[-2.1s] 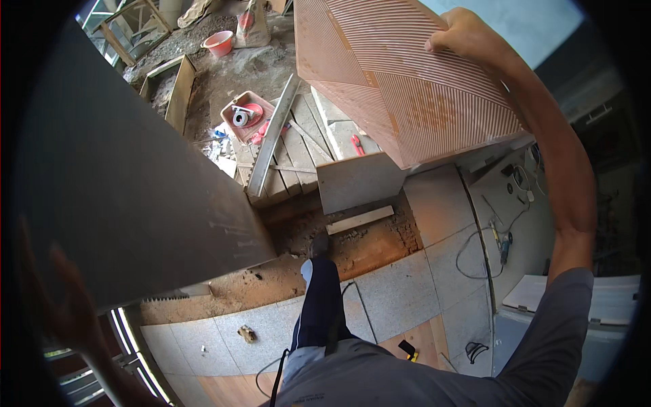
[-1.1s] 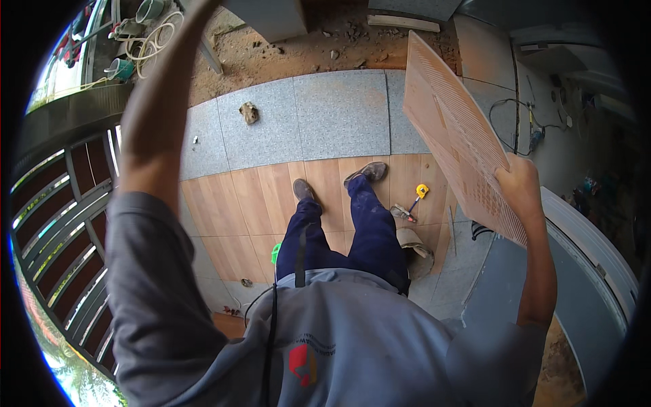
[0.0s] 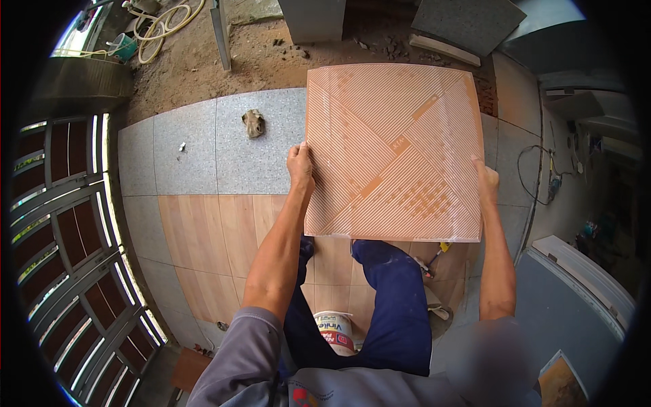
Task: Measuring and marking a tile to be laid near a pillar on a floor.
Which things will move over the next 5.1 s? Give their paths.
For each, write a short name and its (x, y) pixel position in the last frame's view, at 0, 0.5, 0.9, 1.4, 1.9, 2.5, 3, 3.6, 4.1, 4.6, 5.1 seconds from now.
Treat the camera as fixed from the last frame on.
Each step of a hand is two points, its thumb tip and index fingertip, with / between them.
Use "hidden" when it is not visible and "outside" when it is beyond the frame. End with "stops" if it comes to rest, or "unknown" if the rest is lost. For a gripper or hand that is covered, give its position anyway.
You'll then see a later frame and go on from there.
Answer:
square tile with ribbed terracotta back: (394, 151) (359, 121) (333, 105) (339, 105) (349, 101) (349, 101) (355, 102) (370, 104) stops
left hand: (304, 142)/(309, 145) (296, 113)/(298, 115) (267, 102)/(269, 103) (276, 97)/(278, 99) (289, 91)/(291, 92) (290, 93)/(291, 93) (297, 93)/(299, 91) (314, 91)/(315, 91) (315, 95)/(316, 93) (309, 103)/(308, 103) (313, 117)/(312, 115)
right hand: (476, 157)/(473, 172) (419, 124)/(420, 139) (386, 103)/(394, 115) (391, 108)/(398, 117) (401, 105)/(408, 115) (400, 107)/(408, 114) (408, 107)/(415, 116) (422, 112)/(429, 121) (423, 112)/(431, 119) (424, 119)/(430, 125) (418, 159)/(428, 154)

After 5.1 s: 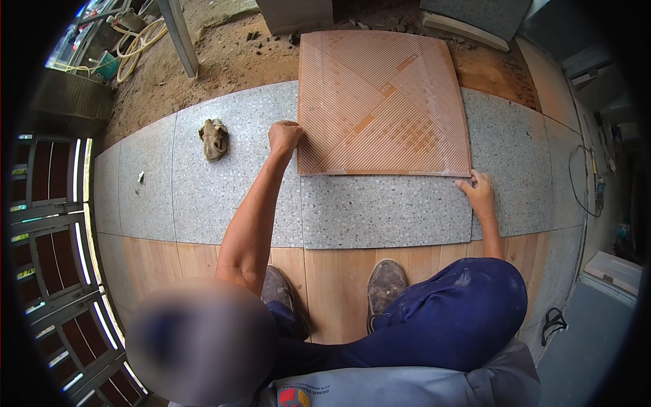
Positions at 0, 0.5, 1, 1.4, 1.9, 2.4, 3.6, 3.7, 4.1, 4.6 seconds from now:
left hand: (299, 128)/(298, 126) (311, 162)/(299, 153) (305, 175)/(290, 144) (310, 177)/(295, 156) (311, 176)/(296, 152) (313, 167)/(297, 144) (322, 163)/(303, 147) (322, 163)/(303, 150) (320, 163)/(307, 152) (323, 162)/(310, 151)
right hand: (460, 181)/(472, 173) (459, 178)/(471, 171) (459, 129)/(469, 126) (446, 79)/(456, 83) (451, 74)/(454, 80) (453, 70)/(456, 75) (451, 62)/(459, 66) (451, 64)/(460, 68) stops

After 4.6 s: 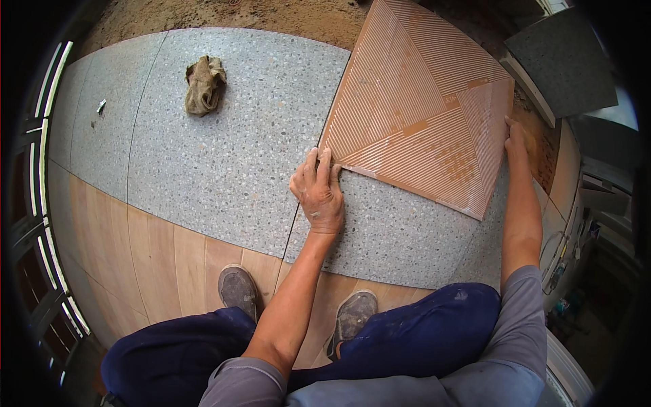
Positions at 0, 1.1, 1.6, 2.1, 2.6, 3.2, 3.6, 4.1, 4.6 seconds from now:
left hand: (337, 168)/(328, 151) (334, 168)/(327, 149) (335, 166)/(326, 148) (336, 165)/(322, 145) (333, 161)/(314, 148) (336, 161)/(317, 147) (337, 159)/(319, 146) (338, 161)/(319, 148) (331, 161)/(312, 149)

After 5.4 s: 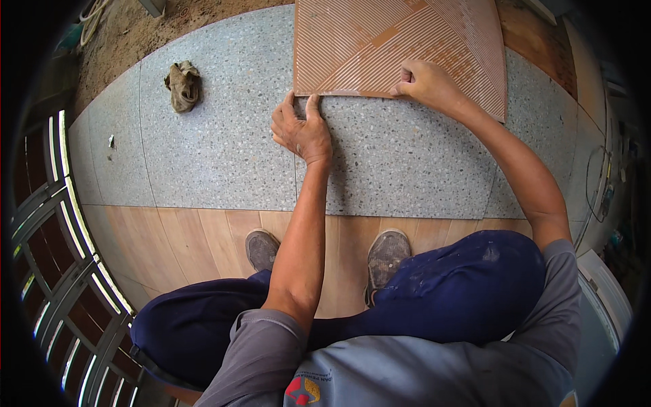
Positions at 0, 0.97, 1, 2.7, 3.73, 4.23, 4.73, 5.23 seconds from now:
square tile with ribbed terracotta back: (399, 36) (454, 52) (441, 42) (412, 34) (414, 20) (411, 17) stops
white marker pen: hidden (494, 320) (494, 320) (493, 286) (448, 86) (444, 77) (450, 80) (453, 34)
left hand: (316, 96)/(293, 93) (356, 65)/(379, 52) (334, 59)/(356, 46) (322, 57)/(344, 44) (336, 99)/(360, 61) (327, 86)/(361, 53) (342, 90)/(358, 53) (345, 93)/(360, 57)
right hand: (394, 88)/(412, 85) (402, 94)/(405, 88) (388, 90)/(391, 84) (476, 288)/(480, 287) (422, 105)/(437, 103) (421, 100)/(442, 97) (422, 98)/(440, 99) (415, 40)/(416, 58)

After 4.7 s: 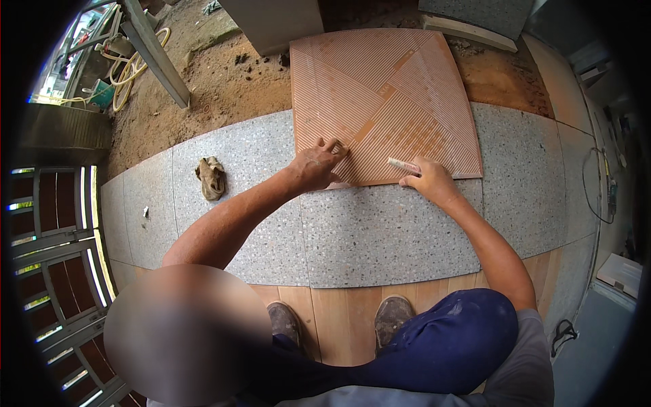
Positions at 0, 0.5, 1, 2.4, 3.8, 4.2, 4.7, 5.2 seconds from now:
square tile with ribbed terracotta back: (382, 104) (384, 105) (383, 120) stops
white marker pen: (405, 166) (395, 132) (368, 149) (327, 210) (346, 212) (368, 211) (394, 201) (385, 201)
black marker cap: hidden (379, 159) (342, 154) (338, 154) (338, 154) (337, 155) (338, 162) (338, 152)
left hand: (339, 183)/(348, 149) (342, 185)/(351, 152) (340, 161)/(339, 153) (333, 162)/(340, 147) (334, 161)/(339, 148) (333, 161)/(339, 148) (337, 167)/(339, 157) (336, 159)/(339, 146)
right hand: (403, 179)/(419, 175) (383, 134)/(388, 148) (354, 155)/(352, 149) (322, 210)/(314, 199) (340, 210)/(335, 199) (364, 207)/(358, 194) (385, 208)/(380, 193) (381, 202)/(376, 186)

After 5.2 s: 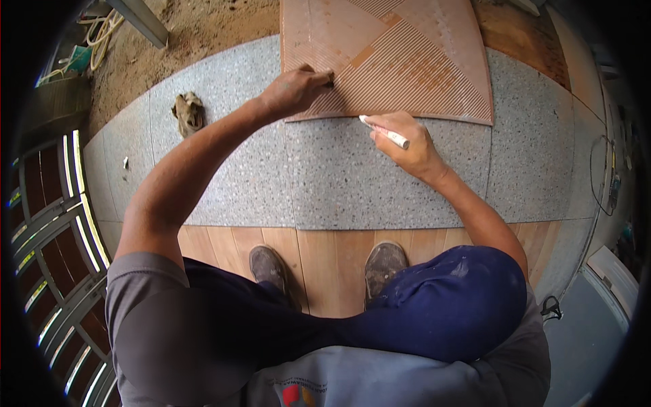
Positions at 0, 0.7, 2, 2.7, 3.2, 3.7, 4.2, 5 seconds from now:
white marker pen: (386, 132) (306, 141) (439, 135) (264, 86) (238, 103) (221, 100) (246, 87) (251, 73)
black marker cap: (330, 82) (334, 86) (321, 78) (246, 116) (245, 125) (229, 104) (220, 129) (217, 113)
left hand: (326, 89)/(331, 76) (326, 95)/(334, 79) (321, 84)/(322, 77) (246, 131)/(252, 124) (245, 145)/(253, 132) (231, 123)/(228, 118) (232, 134)/(217, 144) (244, 125)/(232, 108)
right hand: (378, 137)/(372, 120) (300, 145)/(294, 134) (425, 133)/(422, 122) (245, 103)/(260, 97) (218, 109)/(238, 111) (212, 67)/(227, 91) (222, 91)/(238, 108) (228, 75)/(248, 86)

